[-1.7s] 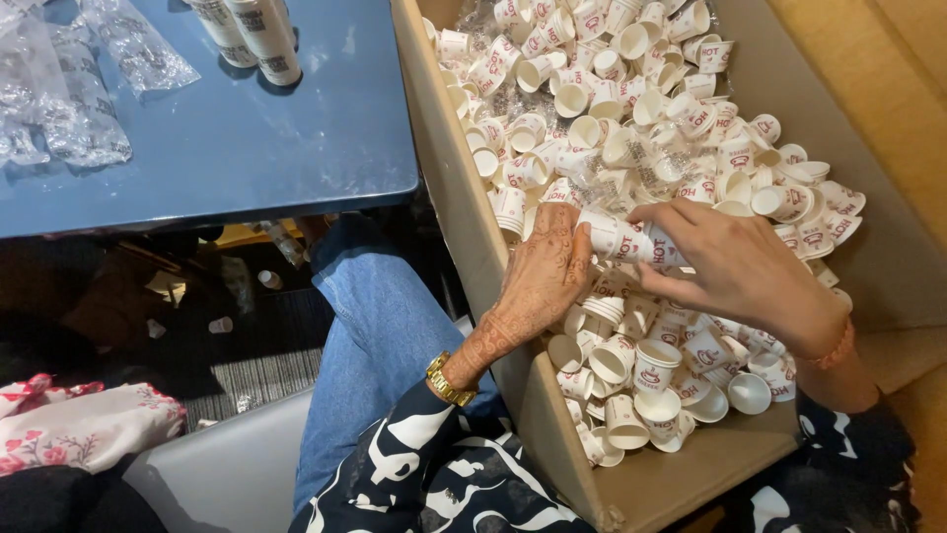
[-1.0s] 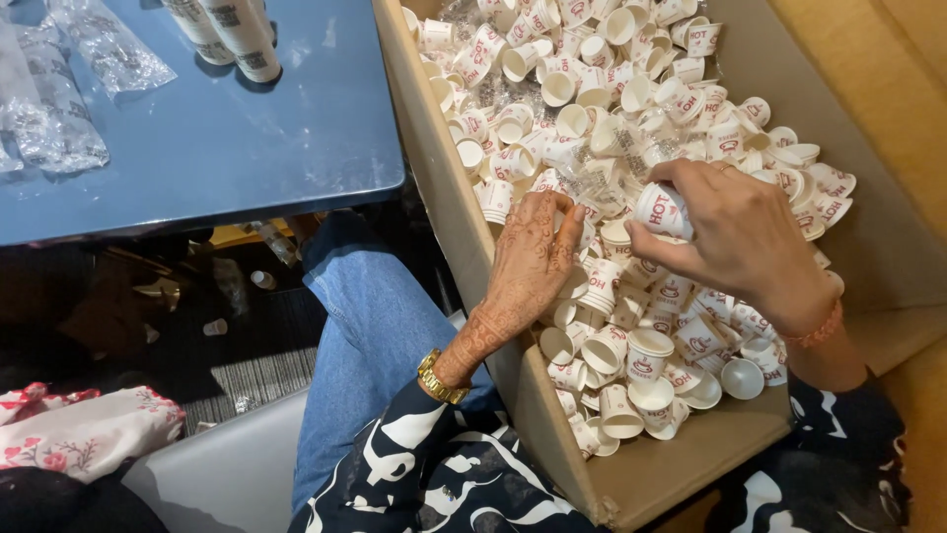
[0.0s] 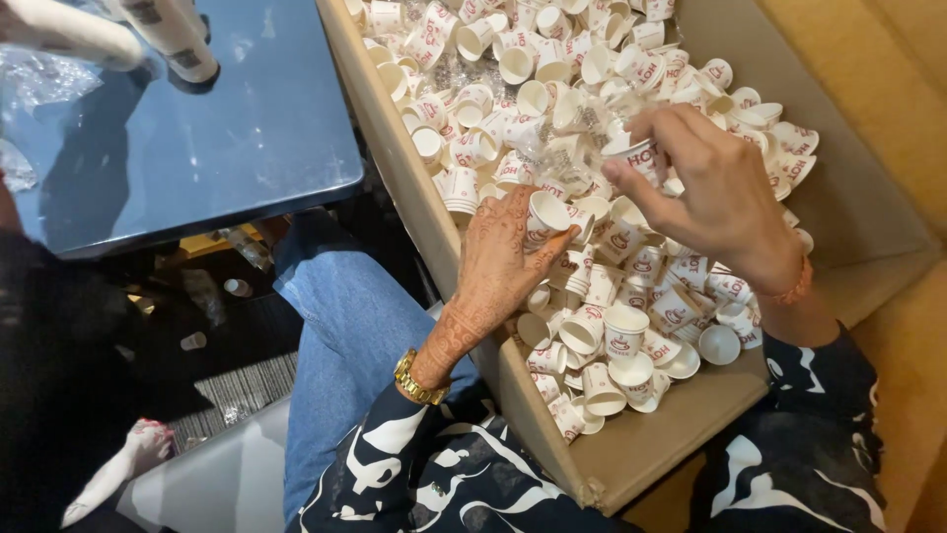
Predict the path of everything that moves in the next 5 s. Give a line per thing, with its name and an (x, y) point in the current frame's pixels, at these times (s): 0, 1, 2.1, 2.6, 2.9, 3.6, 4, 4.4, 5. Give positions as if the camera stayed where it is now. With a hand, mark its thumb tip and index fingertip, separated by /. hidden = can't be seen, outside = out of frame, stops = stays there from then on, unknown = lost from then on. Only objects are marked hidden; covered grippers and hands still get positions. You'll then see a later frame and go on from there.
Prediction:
stack of nested white paper cups: (545, 219) (536, 217) (540, 237) (541, 239) (544, 241) (544, 240) (541, 240) (549, 249) (555, 244)
white paper cup with red print: hidden hidden (609, 218) (559, 227) hidden hidden hidden hidden hidden
white paper cup with red print: hidden hidden hidden hidden hidden (602, 187) (553, 208) hidden hidden
left hand: (574, 235)/(543, 198) (556, 240)/(534, 176) (564, 249)/(540, 208) (564, 261)/(543, 181) (577, 248)/(542, 207) (578, 253)/(538, 191) (576, 258)/(550, 169) (580, 261)/(548, 219) (585, 263)/(553, 192)
right hand: (613, 169)/(640, 145) (595, 204)/(576, 156) (614, 225)/(621, 207) (573, 246)/(550, 164) (593, 222)/(589, 182) (601, 211)/(627, 195) (566, 224)/(559, 225) (615, 238)/(624, 212) (604, 222)/(595, 190)

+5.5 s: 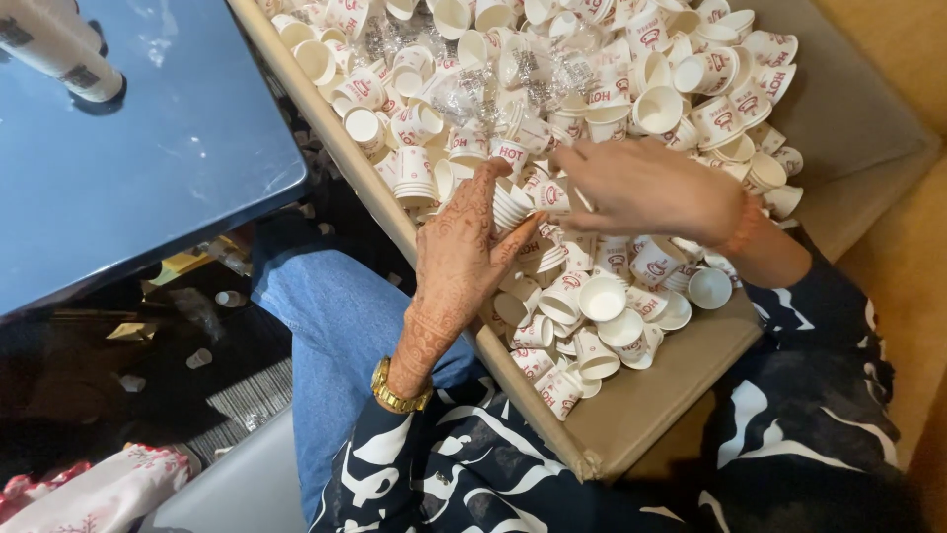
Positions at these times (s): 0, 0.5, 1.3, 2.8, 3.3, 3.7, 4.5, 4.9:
white paper cup with red print: hidden hidden hidden hidden hidden hidden (545, 96) (512, 181)
left hand: (541, 219)/(503, 167) (537, 235)/(499, 140) (536, 220)/(496, 160) (533, 219)/(496, 146) (531, 215)/(493, 147) (530, 218)/(491, 154) (534, 216)/(489, 148) (529, 217)/(496, 134)
right hand: (555, 204)/(567, 167) (539, 236)/(513, 168) (568, 194)/(591, 144) (529, 190)/(547, 167) (534, 171)/(535, 137) (590, 193)/(605, 188) (545, 108)/(576, 102) (512, 188)/(523, 188)

